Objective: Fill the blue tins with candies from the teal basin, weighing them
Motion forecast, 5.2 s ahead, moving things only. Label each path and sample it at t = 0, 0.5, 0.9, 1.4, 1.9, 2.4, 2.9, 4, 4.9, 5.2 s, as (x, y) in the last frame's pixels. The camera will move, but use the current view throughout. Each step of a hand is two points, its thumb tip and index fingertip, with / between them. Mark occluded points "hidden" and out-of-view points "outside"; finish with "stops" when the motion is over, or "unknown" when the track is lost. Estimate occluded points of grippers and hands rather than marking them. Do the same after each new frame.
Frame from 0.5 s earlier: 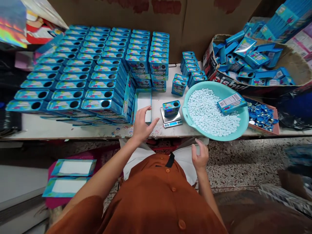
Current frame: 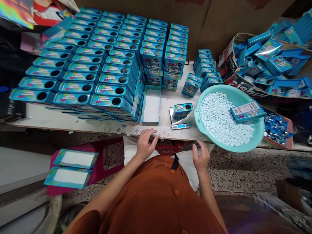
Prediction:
blue candy tin: (182, 110) (182, 110) (182, 110) (188, 95) (212, 103) (211, 102) (190, 92) (181, 108) (181, 108) (185, 97)
left hand: (157, 137)/(157, 132) (156, 133)/(156, 130) (176, 120)/(167, 103) (192, 103)/(188, 88) (204, 102)/(218, 100) (202, 101)/(216, 100) (195, 100)/(188, 88) (168, 122)/(159, 109) (172, 121)/(164, 105) (185, 103)/(181, 93)
right hand: (195, 146)/(196, 139) (211, 131)/(213, 123) (215, 126)/(217, 121) (222, 130)/(222, 127) stops

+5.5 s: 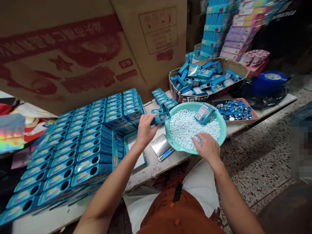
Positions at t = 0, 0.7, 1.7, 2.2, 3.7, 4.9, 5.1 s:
blue candy tin: (160, 119) (157, 126) (157, 143) (158, 141) (159, 140) (173, 121) (172, 122)
left hand: (159, 124)/(159, 115) (159, 131)/(154, 126) (160, 151)/(149, 141) (148, 172)/(143, 166) (163, 144)/(156, 134) (167, 124)/(176, 118) (167, 124)/(175, 117)

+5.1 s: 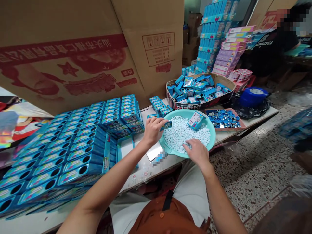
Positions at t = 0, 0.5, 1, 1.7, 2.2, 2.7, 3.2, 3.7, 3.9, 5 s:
blue candy tin: (166, 125) (135, 132) (149, 144) (151, 143) (151, 143) (151, 143) (151, 143) (151, 139) (151, 141) (119, 135)
left hand: (161, 127)/(169, 121) (137, 135)/(132, 128) (150, 147)/(149, 139) (149, 139)/(149, 132) unknown

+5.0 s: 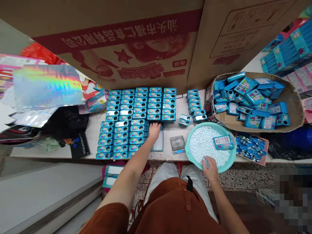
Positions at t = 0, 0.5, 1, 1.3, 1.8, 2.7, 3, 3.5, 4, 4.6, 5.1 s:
blue candy tin: (184, 122) (184, 122) (184, 122) (184, 126) (176, 144) (178, 145) (178, 145) (178, 145) (182, 146) (192, 149) (194, 151)
left hand: (157, 127)/(160, 124) (164, 133)/(163, 129) (184, 128)/(185, 122) (181, 129)/(184, 128) (174, 149)/(174, 142) (173, 162)/(167, 152) (172, 162)/(166, 152) (173, 158)/(167, 149) (179, 151)/(180, 144) (190, 154)/(192, 147) (194, 156)/(194, 149)
right hand: (203, 161)/(203, 158) (204, 162)/(202, 159) (213, 163)/(211, 160) (216, 165)/(213, 163) (216, 161)/(213, 160) (214, 160)/(211, 158) (213, 160)/(211, 159) (209, 158)/(207, 152) (212, 159)/(210, 154) (216, 159)/(213, 155) (219, 160)/(216, 156)

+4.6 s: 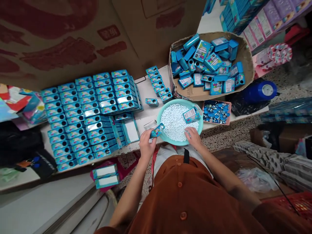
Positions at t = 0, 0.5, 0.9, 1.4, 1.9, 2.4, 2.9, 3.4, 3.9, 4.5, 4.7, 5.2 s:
blue candy tin: (157, 131) (159, 132) (151, 135) (157, 135) (158, 136) (149, 138) (146, 133) (150, 129) (150, 129) (150, 130) (152, 127) (122, 122)
left hand: (155, 136)/(154, 129) (158, 137)/(156, 130) (154, 140)/(146, 135) (157, 140)/(156, 133) (159, 141)/(156, 134) (151, 142)/(144, 138) (147, 136)/(142, 133) (148, 142)/(136, 137) (148, 156)/(141, 152) (149, 138)/(143, 129) (148, 135)/(148, 129) (117, 131)/(120, 124)
right hand: (186, 133)/(183, 130) (189, 132)/(186, 130) (189, 133)/(187, 130) (187, 133)/(185, 131) (187, 134)/(185, 131) (187, 134)/(185, 132) (187, 135)/(184, 132) (188, 135)/(185, 133) (182, 134)/(179, 132) (179, 151)/(179, 147) (179, 156)/(180, 152) (178, 151)/(179, 146)

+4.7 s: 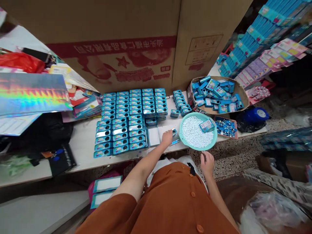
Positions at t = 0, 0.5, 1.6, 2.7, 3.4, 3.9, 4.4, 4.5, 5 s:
blue candy tin: (173, 133) (152, 125) stops
blue candy tin: (175, 114) (175, 114) (176, 113) (171, 134) (171, 134) (171, 134) (174, 132) (178, 131) (193, 128)
left hand: (172, 137)/(172, 132) (149, 130)/(152, 125) (175, 114)/(176, 111) (168, 143)/(165, 134) (162, 159)/(160, 152) (167, 147)/(162, 138) (174, 135)/(172, 130) (177, 134)/(176, 128) (190, 132)/(192, 125)
right hand: (203, 156)/(202, 153) (201, 151)/(200, 149) (213, 146)/(211, 144) (207, 151)/(205, 149) (200, 154)/(198, 152) (204, 151)/(202, 149) (209, 143)/(206, 142) (209, 142)/(206, 140) (211, 141)/(207, 140)

